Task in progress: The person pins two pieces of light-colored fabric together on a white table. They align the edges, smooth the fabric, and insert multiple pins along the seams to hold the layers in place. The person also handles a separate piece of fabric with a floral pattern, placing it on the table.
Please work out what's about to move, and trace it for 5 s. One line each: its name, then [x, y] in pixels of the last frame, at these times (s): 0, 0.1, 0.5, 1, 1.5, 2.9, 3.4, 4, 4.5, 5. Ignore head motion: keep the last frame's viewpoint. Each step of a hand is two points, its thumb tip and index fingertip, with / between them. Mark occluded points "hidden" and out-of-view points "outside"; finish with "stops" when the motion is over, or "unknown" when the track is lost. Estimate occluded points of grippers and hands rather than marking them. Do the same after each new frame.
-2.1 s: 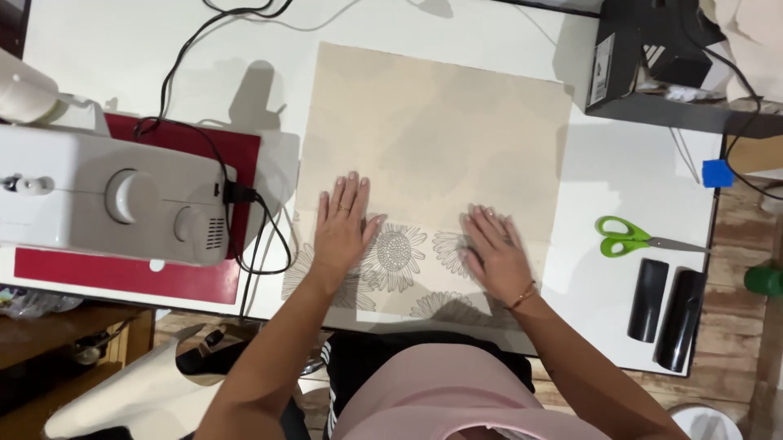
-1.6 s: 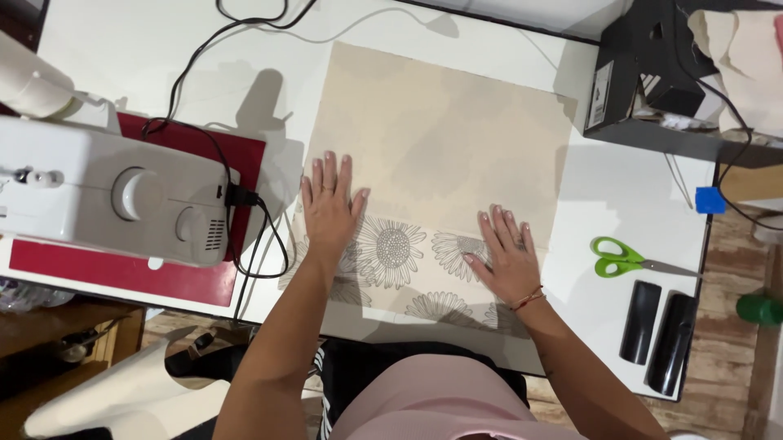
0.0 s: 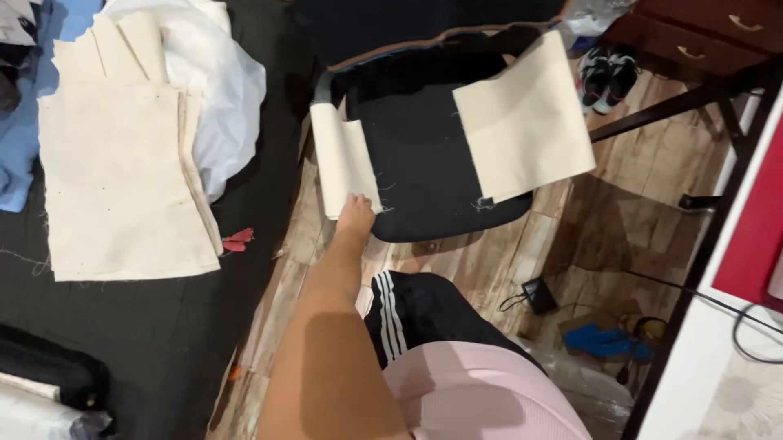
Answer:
plain cream fabric strip: [343, 161] [341, 166] [340, 166] [342, 148] [504, 212] outside outside outside outside outside
left hand: [367, 224]/[368, 217] [363, 217]/[366, 213] [363, 208]/[363, 205] [346, 186]/[344, 160] [539, 295]/[567, 273] outside outside outside outside outside

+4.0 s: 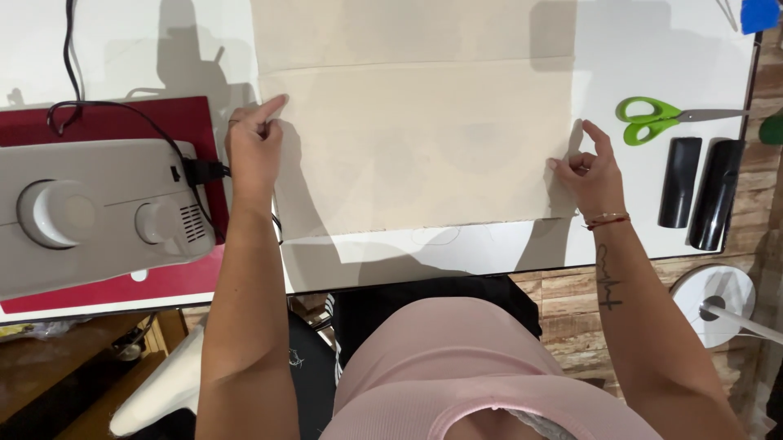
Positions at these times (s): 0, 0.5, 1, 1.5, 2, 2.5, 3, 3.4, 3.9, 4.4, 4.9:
left hand: [274, 126]/[282, 98] [273, 124]/[275, 99] [271, 124]/[272, 99] [267, 128]/[272, 100] [413, 133]/[410, 91] [333, 98]/[316, 54] [412, 200]/[390, 163] [369, 220]/[333, 191] [392, 263]/[364, 236] [354, 258]/[346, 238] [331, 223]/[309, 200]
right hand: [554, 164]/[587, 127] [554, 170]/[585, 137] [548, 186]/[577, 148] [548, 192]/[574, 154] [435, 131]/[429, 93] [527, 102]/[551, 58] [491, 207]/[490, 170] [540, 232]/[547, 193] outside outside [580, 233]/[578, 222]

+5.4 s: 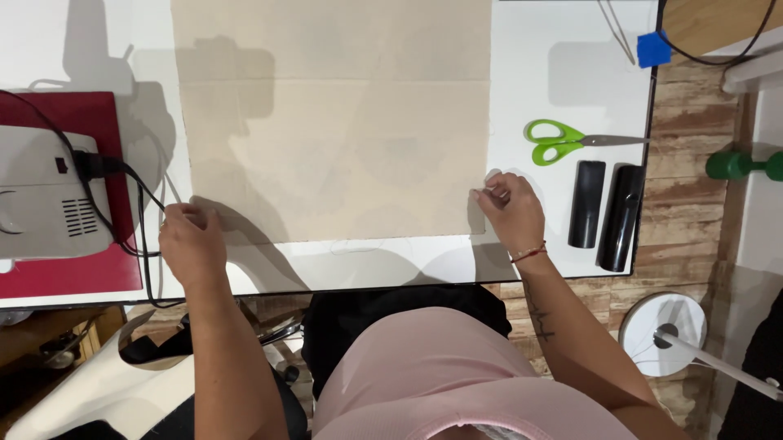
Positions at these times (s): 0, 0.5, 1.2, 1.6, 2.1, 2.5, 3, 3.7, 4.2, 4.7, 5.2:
plain cream fabric strip: [336, 161] [344, 164] [352, 164] [360, 160] [353, 161] [353, 163] [339, 160] [356, 164] stops
left hand: [213, 216]/[194, 214] [221, 200]/[193, 192] [212, 182]/[189, 182] [207, 180]/[193, 181] [186, 180]/[176, 174] [190, 178]/[180, 171] [203, 180]/[183, 170] [301, 201]/[269, 165] [304, 133]/[278, 93] [233, 125]/[198, 90] [279, 334]/[284, 319]
right hand: [474, 195]/[488, 189] [479, 184]/[489, 175] [473, 180]/[490, 163] [475, 175]/[491, 158] [472, 178]/[492, 160] [472, 179]/[493, 160] [476, 184]/[493, 166] [470, 207]/[461, 196] [367, 140]/[359, 101] [446, 122]/[464, 84] [228, 297]/[215, 259]

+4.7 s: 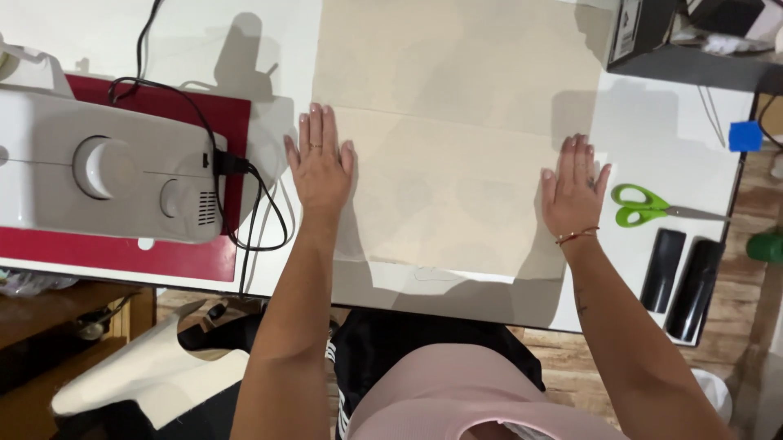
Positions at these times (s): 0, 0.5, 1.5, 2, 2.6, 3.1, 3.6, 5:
left hand: [348, 144]/[327, 109] [390, 349]/[400, 335] outside outside outside outside outside outside
right hand: [546, 172]/[567, 140] [342, 304]/[330, 266] outside outside outside outside outside outside

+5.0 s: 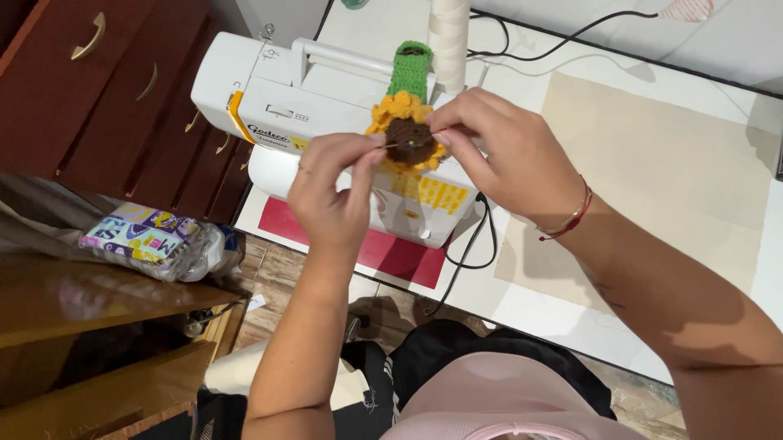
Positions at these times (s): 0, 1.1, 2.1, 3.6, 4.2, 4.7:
small bunch of sewing pins: [389, 144] [610, 269] [605, 273] stops
ball-head sewing pin: hidden [634, 261] [644, 213] [638, 211] stops
left hand: [376, 147]/[377, 143] [621, 256]/[635, 251] [630, 227]/[640, 208] stops
right hand: [447, 132]/[433, 130] [669, 259]/[664, 249] [677, 208]/[674, 205] [674, 209]/[661, 210] [673, 209]/[666, 208] [666, 207]/[667, 203]

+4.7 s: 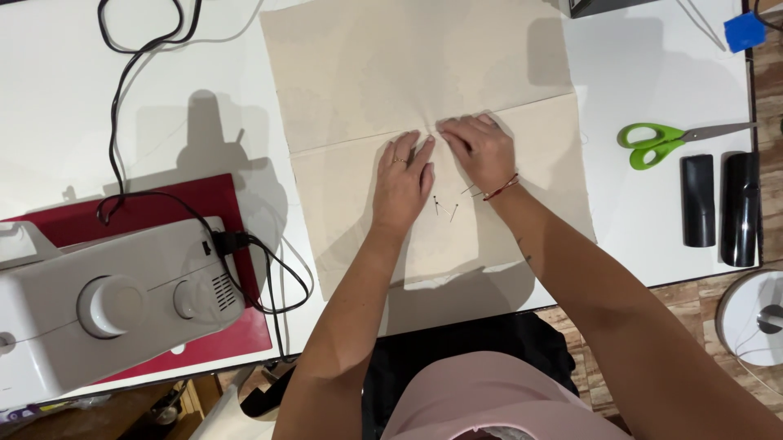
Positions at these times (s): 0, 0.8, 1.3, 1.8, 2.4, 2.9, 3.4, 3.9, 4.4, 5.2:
ball-head sewing pin: [467, 189] [468, 190] [448, 160] [453, 169] [445, 175] stops
ball-head sewing pin: [476, 194] [476, 194] [476, 194] hidden hidden hidden hidden hidden [443, 214] [365, 284]
left hand: [430, 164]/[432, 139] [448, 169]/[460, 142] [438, 207]/[441, 181] [429, 205]/[434, 187] [425, 209]/[431, 187] [427, 207]/[433, 186] [413, 203]/[422, 184] [357, 198]/[335, 164] [394, 311]/[379, 276] [355, 332]/[346, 303]
right hand: [442, 132]/[437, 129] [476, 193]/[473, 183] [458, 163]/[452, 161] [463, 170]/[455, 170] [450, 175]/[444, 176] [446, 178]/[443, 176] [453, 186]/[444, 179] [467, 175]/[457, 158] [443, 222]/[437, 216] [369, 290]/[357, 291]

